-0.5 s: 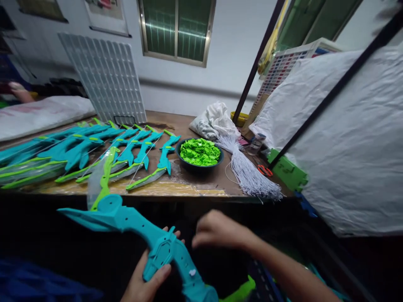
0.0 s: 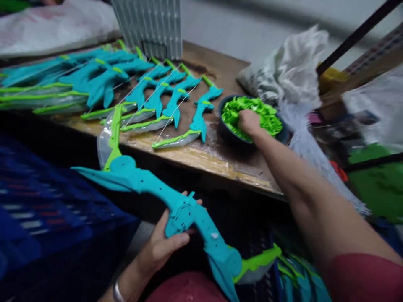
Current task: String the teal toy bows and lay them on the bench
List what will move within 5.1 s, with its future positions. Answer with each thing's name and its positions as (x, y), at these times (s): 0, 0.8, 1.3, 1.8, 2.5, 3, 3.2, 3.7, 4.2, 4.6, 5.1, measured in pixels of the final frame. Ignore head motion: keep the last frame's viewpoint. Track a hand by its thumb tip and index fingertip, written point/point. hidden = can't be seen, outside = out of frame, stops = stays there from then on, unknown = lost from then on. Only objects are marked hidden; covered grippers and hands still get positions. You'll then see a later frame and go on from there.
teal toy bow with green limbs: (181, 213) (183, 227) (189, 233) (196, 242) (193, 226) (186, 237) (185, 245) (187, 254) (192, 237) stops
small green plastic cap: hidden (191, 234) (190, 243) (197, 252) (192, 231) (183, 247) (184, 256) (194, 251) hidden hidden hidden
small green plastic cap: hidden hidden hidden hidden hidden hidden hidden (263, 132) (202, 235) (194, 243) (194, 243)
left hand: (185, 236)/(182, 196) (184, 243)/(187, 215) (192, 248)/(193, 224) (199, 256)/(197, 245) (186, 234)/(187, 215) (172, 228)/(186, 212) (165, 253)/(192, 210) (174, 259)/(188, 232) (188, 227)/(189, 229) (188, 231)/(190, 233) (195, 249)/(191, 234)
right hand: (241, 111)/(235, 117) (196, 232)/(190, 227) (197, 239)/(192, 238) (196, 253)/(196, 230) (191, 237)/(192, 211) (243, 126)/(241, 125) (240, 125)/(240, 129) (257, 123)/(256, 126) (205, 243)/(203, 231) (199, 238)/(197, 238) (198, 238)/(197, 222)

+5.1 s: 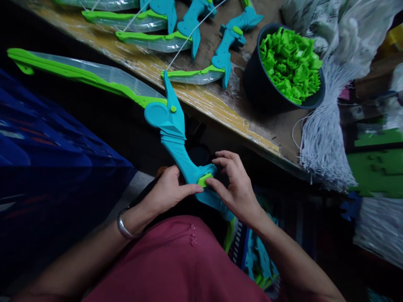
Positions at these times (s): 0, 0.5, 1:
teal toy bow with green limbs: (201, 178) (202, 183) (194, 180)
small green plastic cap: (205, 180) (203, 185) (193, 182)
left hand: (203, 186)/(198, 176) (203, 191)/(199, 185) (194, 159)/(197, 164)
right hand: (209, 177)/(211, 164) (203, 184)/(205, 176) (244, 173)/(239, 177)

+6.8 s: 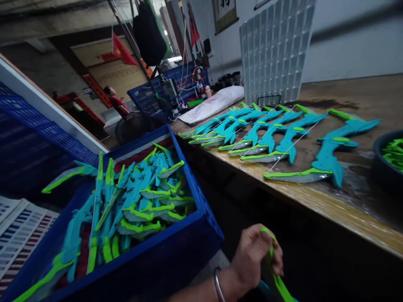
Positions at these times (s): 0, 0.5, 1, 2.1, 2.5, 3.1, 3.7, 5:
teal toy bow with green limbs: (277, 289) outside outside outside outside outside outside outside
left hand: (265, 230)/(271, 243) (236, 244)/(259, 268) (243, 259)/(259, 282) (247, 246)/(267, 272) unknown

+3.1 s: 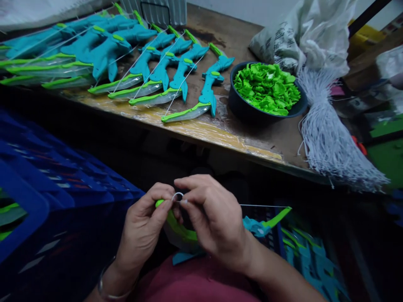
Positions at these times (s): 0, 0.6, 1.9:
white bowstring: (246, 205) (239, 211) (239, 212)
left hand: (170, 201)/(173, 203) (170, 202)/(176, 207) (177, 199)/(179, 210)
right hand: (187, 200)/(181, 207) (172, 203)/(182, 209) (186, 203)/(178, 208)

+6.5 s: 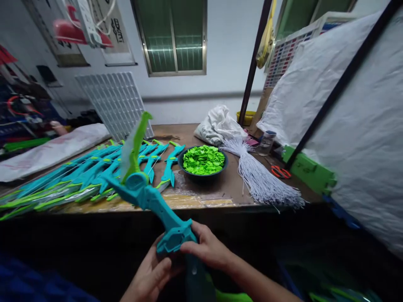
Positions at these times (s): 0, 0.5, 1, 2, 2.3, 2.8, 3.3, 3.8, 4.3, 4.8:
teal toy bow with green limbs: (176, 237) (154, 245) (151, 238) (158, 245) (158, 247) (166, 262) (164, 256) (162, 254) (164, 241) (166, 246)
small green plastic cap: hidden hidden hidden (158, 249) (158, 250) (164, 269) (165, 259) hidden hidden hidden
left hand: (163, 249)/(172, 230) (152, 249)/(160, 244) (152, 238)/(156, 230) (161, 254)/(165, 240) (163, 254)/(166, 243) (167, 272)/(169, 268) (148, 261)/(161, 252) (148, 253)/(159, 247) (156, 238)/(162, 232) (165, 252)/(169, 239)
right hand: (180, 246)/(181, 238) (181, 180)/(184, 181) (193, 160)/(193, 160) (161, 244)/(161, 245) (162, 246)/(160, 249) (161, 264)/(169, 249) (162, 257)/(164, 230) (189, 174)/(189, 174) (200, 162)/(198, 160) (167, 246)/(166, 247)

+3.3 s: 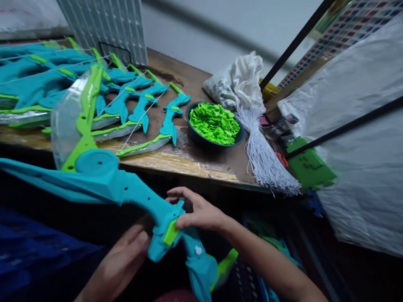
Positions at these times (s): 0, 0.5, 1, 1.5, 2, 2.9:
teal toy bow with green limbs: (167, 226) (160, 219) (164, 206) (170, 215) (170, 229) (171, 236)
small green plastic cap: hidden hidden hidden (174, 220) (172, 233) (173, 241)
left hand: (148, 230)/(159, 217) (145, 219)/(154, 209) (156, 204)/(158, 194) (169, 222)/(169, 205) (172, 236)/(172, 219) (174, 244)/(174, 223)
right hand: (172, 234)/(167, 197) (200, 136)/(200, 137) (211, 125)/(208, 123) (175, 218)/(172, 219) (175, 228)/(176, 233) (169, 251)/(175, 224)

